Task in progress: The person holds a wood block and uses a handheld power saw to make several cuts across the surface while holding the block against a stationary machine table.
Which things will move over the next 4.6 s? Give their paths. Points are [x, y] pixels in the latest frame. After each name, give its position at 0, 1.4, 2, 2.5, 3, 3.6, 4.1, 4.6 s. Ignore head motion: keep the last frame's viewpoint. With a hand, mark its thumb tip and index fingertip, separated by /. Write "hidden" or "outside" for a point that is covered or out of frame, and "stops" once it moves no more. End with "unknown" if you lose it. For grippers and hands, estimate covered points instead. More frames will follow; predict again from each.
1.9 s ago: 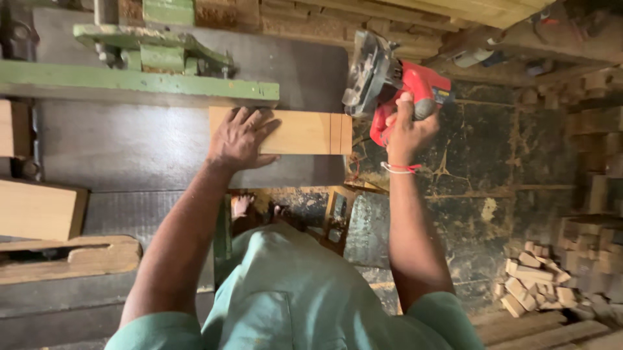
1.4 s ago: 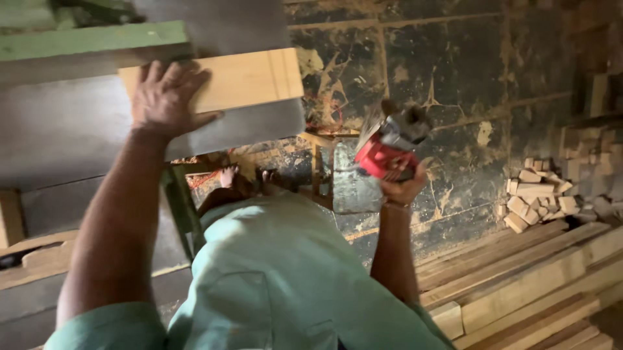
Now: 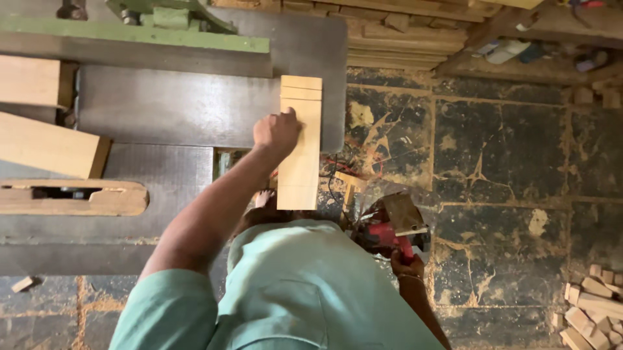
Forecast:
light rectangular wood block: [300, 142] [285, 108] [269, 105] [271, 105] [270, 106] [284, 105] [285, 112] [286, 119]
red handheld circular saw: [391, 229] [397, 232] [393, 228] [438, 207] [364, 137] [362, 146] [367, 138] [367, 137]
left hand: [301, 127]/[287, 116] [281, 135]/[278, 97] [262, 134]/[259, 97] [264, 132]/[262, 93] [267, 132]/[262, 95] [276, 134]/[268, 95] unknown
right hand: [418, 239]/[405, 228] [424, 242]/[411, 233] [420, 231]/[411, 227] [479, 219]/[462, 213] [387, 155]/[392, 145] [373, 173]/[379, 166] [378, 166]/[385, 161] [379, 161]/[384, 157]

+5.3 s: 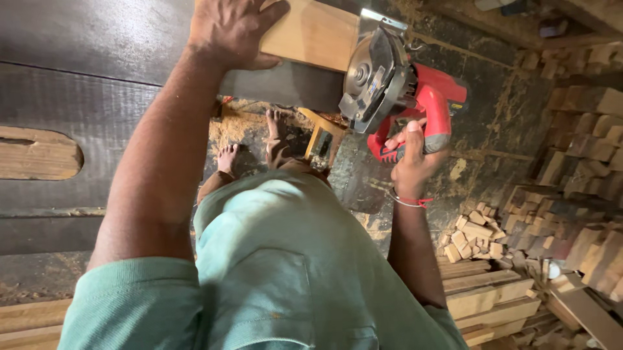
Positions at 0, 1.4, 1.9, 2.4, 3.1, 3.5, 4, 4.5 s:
light rectangular wood block: [290, 27] [291, 25] [289, 25] [286, 14] [288, 8] [286, 9] [284, 20] [287, 25]
red handheld circular saw: [403, 87] [411, 58] [419, 30] [425, 84] [410, 95] [416, 65] [428, 37] [468, 72]
left hand: [276, 62]/[281, 3] [276, 60]/outside [275, 61]/outside [272, 54]/outside [274, 49]/outside [274, 48]/outside [274, 55]/outside [274, 70]/outside
right hand: [415, 124]/[421, 114] [425, 84]/[428, 83] [441, 45]/[443, 40] [448, 115]/[450, 102] [419, 126]/[422, 119] [428, 97]/[435, 86] [447, 60]/[448, 53] [493, 95]/[504, 79]

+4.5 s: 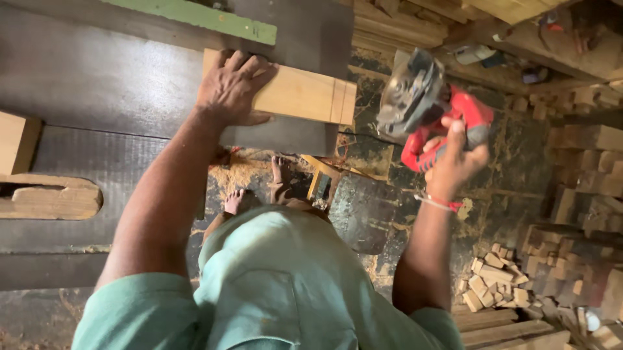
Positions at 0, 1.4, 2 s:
red handheld circular saw: [433, 107] [389, 160] [364, 156]
right hand: [458, 124]/[466, 110] [411, 184]/[418, 166] [373, 185]/[377, 176]

